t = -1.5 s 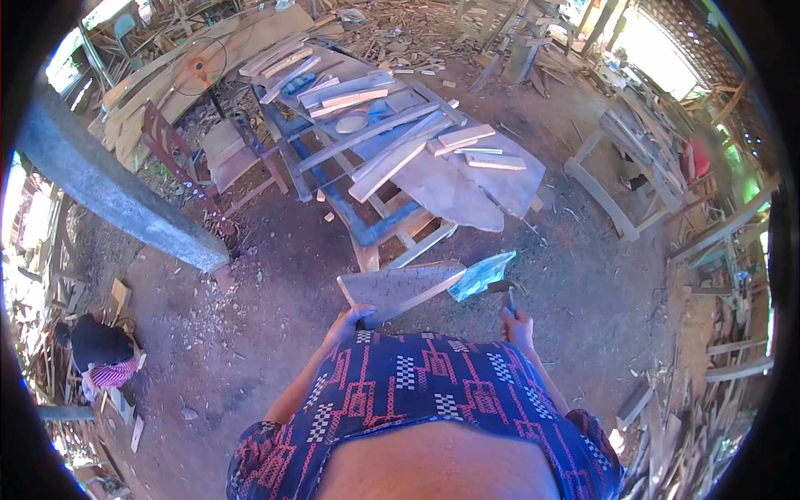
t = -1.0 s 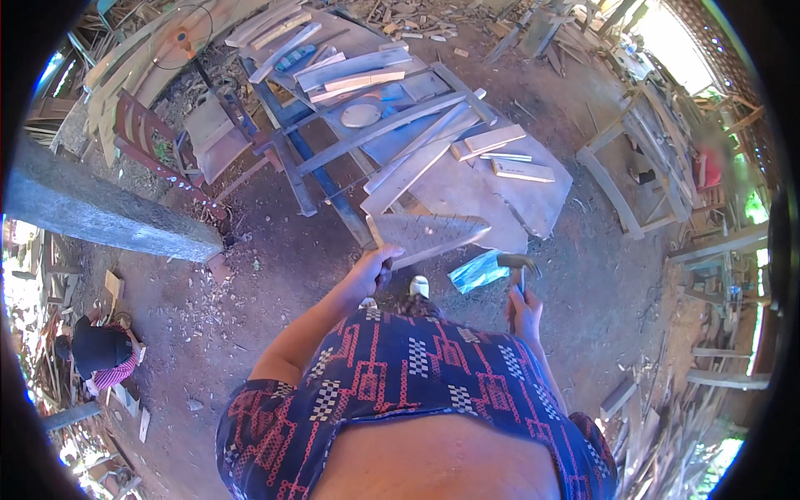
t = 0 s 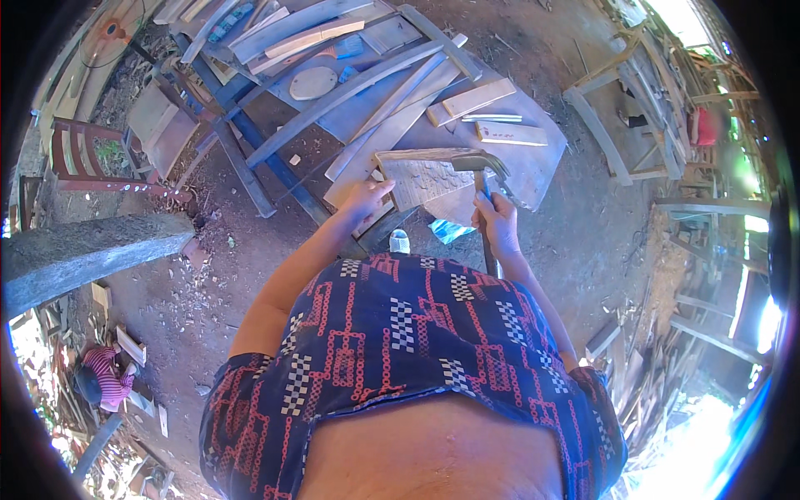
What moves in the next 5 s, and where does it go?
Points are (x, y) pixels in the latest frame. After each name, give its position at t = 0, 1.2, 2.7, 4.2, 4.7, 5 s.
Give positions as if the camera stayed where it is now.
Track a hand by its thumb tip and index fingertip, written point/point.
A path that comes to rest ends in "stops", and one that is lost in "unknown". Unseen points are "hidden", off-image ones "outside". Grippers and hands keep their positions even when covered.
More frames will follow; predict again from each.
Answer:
triangular wooden board: (422, 176) (448, 177) stops
claw hammer: (482, 184) (467, 182) (497, 203) (491, 201) (461, 185) (460, 186)
left hand: (392, 183)/(384, 203) (329, 187)/(329, 200) (453, 160)/(458, 171) (421, 194)/(431, 194) (431, 204)/(440, 202) (434, 212)/(441, 210)
right hand: (479, 196)/(478, 212) (462, 197)/(462, 208) (492, 216)/(491, 229) (481, 225)/(487, 223) (446, 207)/(454, 199) (445, 209)/(453, 202)

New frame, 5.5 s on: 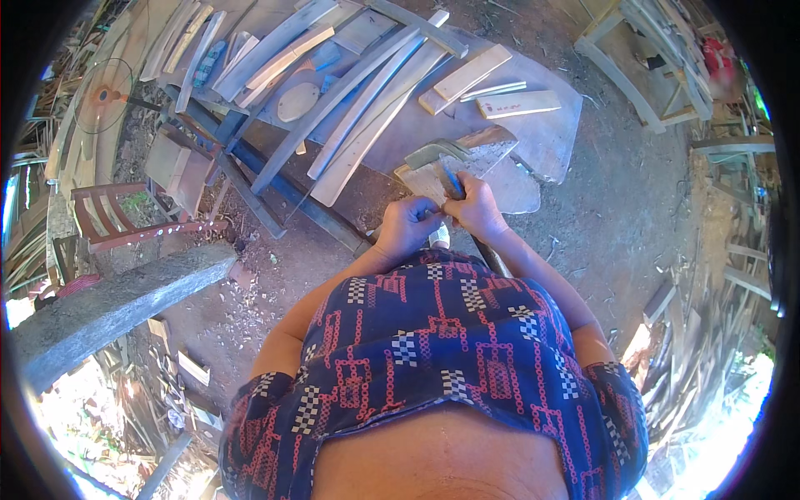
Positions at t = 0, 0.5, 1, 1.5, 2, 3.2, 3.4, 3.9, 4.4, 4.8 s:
triangular wooden board: (469, 157) (469, 157) (469, 157) (469, 157) (469, 157) (469, 157) (469, 157) (440, 162) stops
claw hammer: (449, 176) (466, 165) (493, 178) (498, 178) (486, 175) (455, 166) (458, 170) (466, 170) (467, 153) (464, 148)
left hand: (439, 218)/(435, 213) (418, 190)/(417, 191) (419, 166)/(415, 165) (425, 162)/(419, 161) (424, 166)/(421, 164) (421, 171)/(418, 172) (410, 178)/(405, 181) (424, 166)/(412, 176) (434, 173)/(424, 185) (430, 171)/(425, 187)
right hand: (445, 204)/(447, 192) (456, 188)/(460, 183) (482, 198)/(489, 197) (488, 199)/(495, 197) (479, 193)/(487, 194) (455, 182)/(459, 170) (456, 186)/(460, 174) (465, 185)/(467, 177) (465, 172)/(468, 160) (459, 167)/(463, 157)

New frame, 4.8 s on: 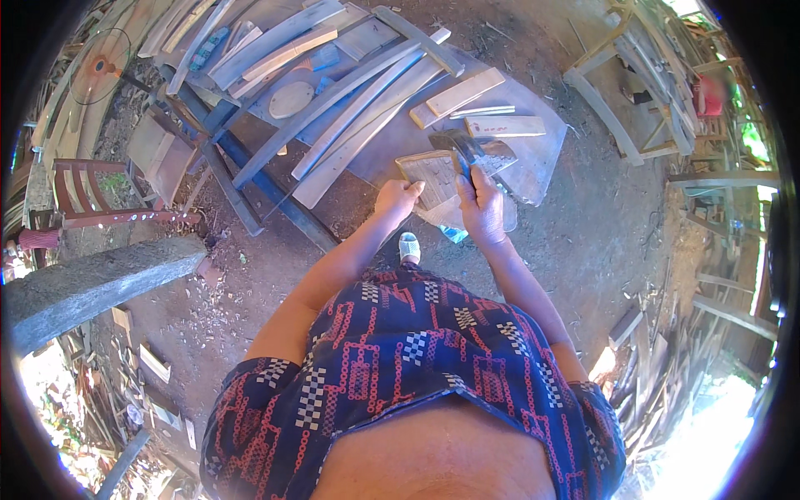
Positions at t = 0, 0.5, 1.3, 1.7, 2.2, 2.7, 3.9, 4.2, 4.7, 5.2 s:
claw hammer: (464, 165) (446, 173) (443, 170) (458, 183) (417, 191) (435, 194) (437, 191) (437, 193) (425, 193) (455, 203)
left hand: (422, 185)/(413, 201) (421, 184)/(411, 199) (414, 181)/(405, 197) (388, 182)/(411, 195) (391, 180)/(430, 200) (414, 207)/(430, 216) (416, 209)/(416, 214) (417, 215)/(417, 220) (412, 220)/(407, 211) (432, 231)/(430, 223)
right hand: (457, 183)/(461, 174) (448, 181)/(453, 172) (445, 186)/(450, 175) (444, 204)/(454, 201) (417, 213)/(426, 199) (429, 223)/(432, 209) (424, 213)/(435, 205) (428, 213)/(437, 205) (410, 217)/(430, 198) (444, 230)/(453, 218)

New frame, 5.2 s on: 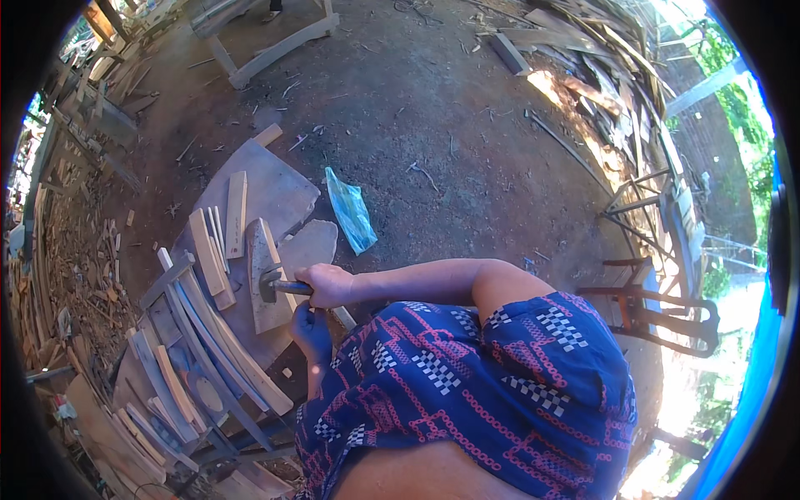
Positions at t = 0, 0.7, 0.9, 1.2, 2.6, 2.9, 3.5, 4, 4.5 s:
claw hammer: (291, 287) (296, 274) (299, 274) (301, 275) (297, 303) (291, 301) (297, 299) (288, 300) (289, 297)
left hand: (320, 305)/(314, 304) (288, 319)/(289, 317) (288, 319)/(289, 317) (287, 319)/(288, 318) (299, 312)/(297, 310) (297, 311)/(296, 311) (295, 309)/(296, 311) (298, 310)/(298, 312) (283, 311)/(295, 321)
right hand: (314, 302)/(306, 290) (311, 289)/(314, 279) (314, 287)/(318, 278) (314, 289)/(318, 280) (309, 307)/(308, 298) (305, 307)/(300, 298) (310, 302)/(305, 292) (302, 305)/(292, 296) (303, 304)/(291, 293)

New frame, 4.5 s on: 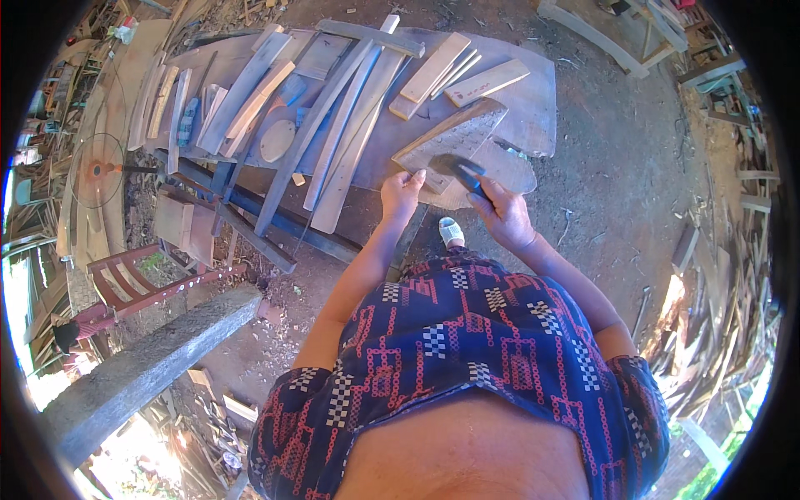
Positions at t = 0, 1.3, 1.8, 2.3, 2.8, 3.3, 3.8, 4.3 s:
claw hammer: (470, 181) (470, 182) (479, 178) (488, 181) (475, 189) (472, 164) (448, 178) (447, 174)
left hand: (423, 173)/(417, 189) (425, 169)/(422, 175) (429, 170)/(427, 176) (429, 170)/(426, 175) (426, 169)/(423, 175) (410, 167)/(441, 174) (412, 167)/(459, 175) (438, 192)/(448, 190)
right hand: (472, 199)/(474, 181) (471, 198)/(474, 184) (479, 198)/(482, 184) (481, 199)/(484, 186) (473, 204)/(476, 187) (463, 187)/(468, 175) (450, 200)/(453, 182) (446, 199)/(451, 185)

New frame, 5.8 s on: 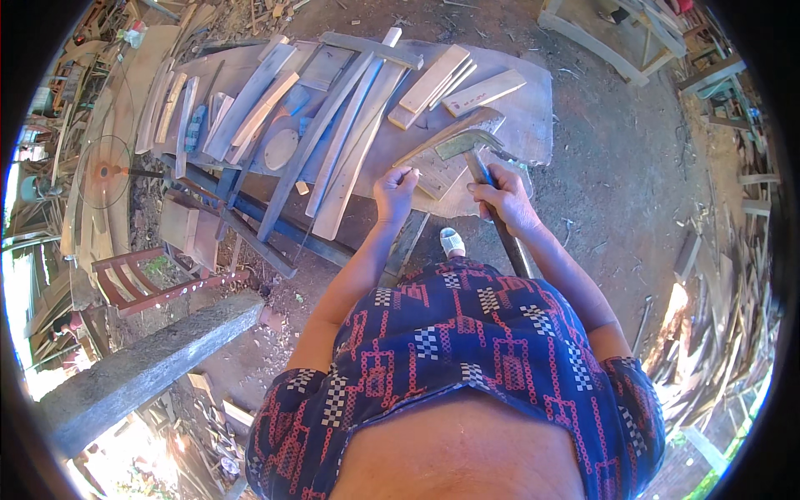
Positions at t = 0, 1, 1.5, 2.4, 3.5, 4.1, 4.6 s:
claw hammer: (479, 169) (476, 172) (460, 155) (431, 129) (466, 127) (489, 146) (461, 173)
left hand: (415, 173)/(414, 172) (434, 178)/(432, 179) (440, 170)/(437, 167) (436, 151)/(430, 147) (438, 173)/(435, 166) (430, 178)/(426, 176) (428, 180)/(423, 179)
right hand: (471, 186)/(477, 189) (476, 186)/(473, 188) (467, 163)/(465, 160) (443, 156)/(445, 152) (472, 146)/(465, 135) (507, 165)/(497, 162) (479, 186)/(473, 177)

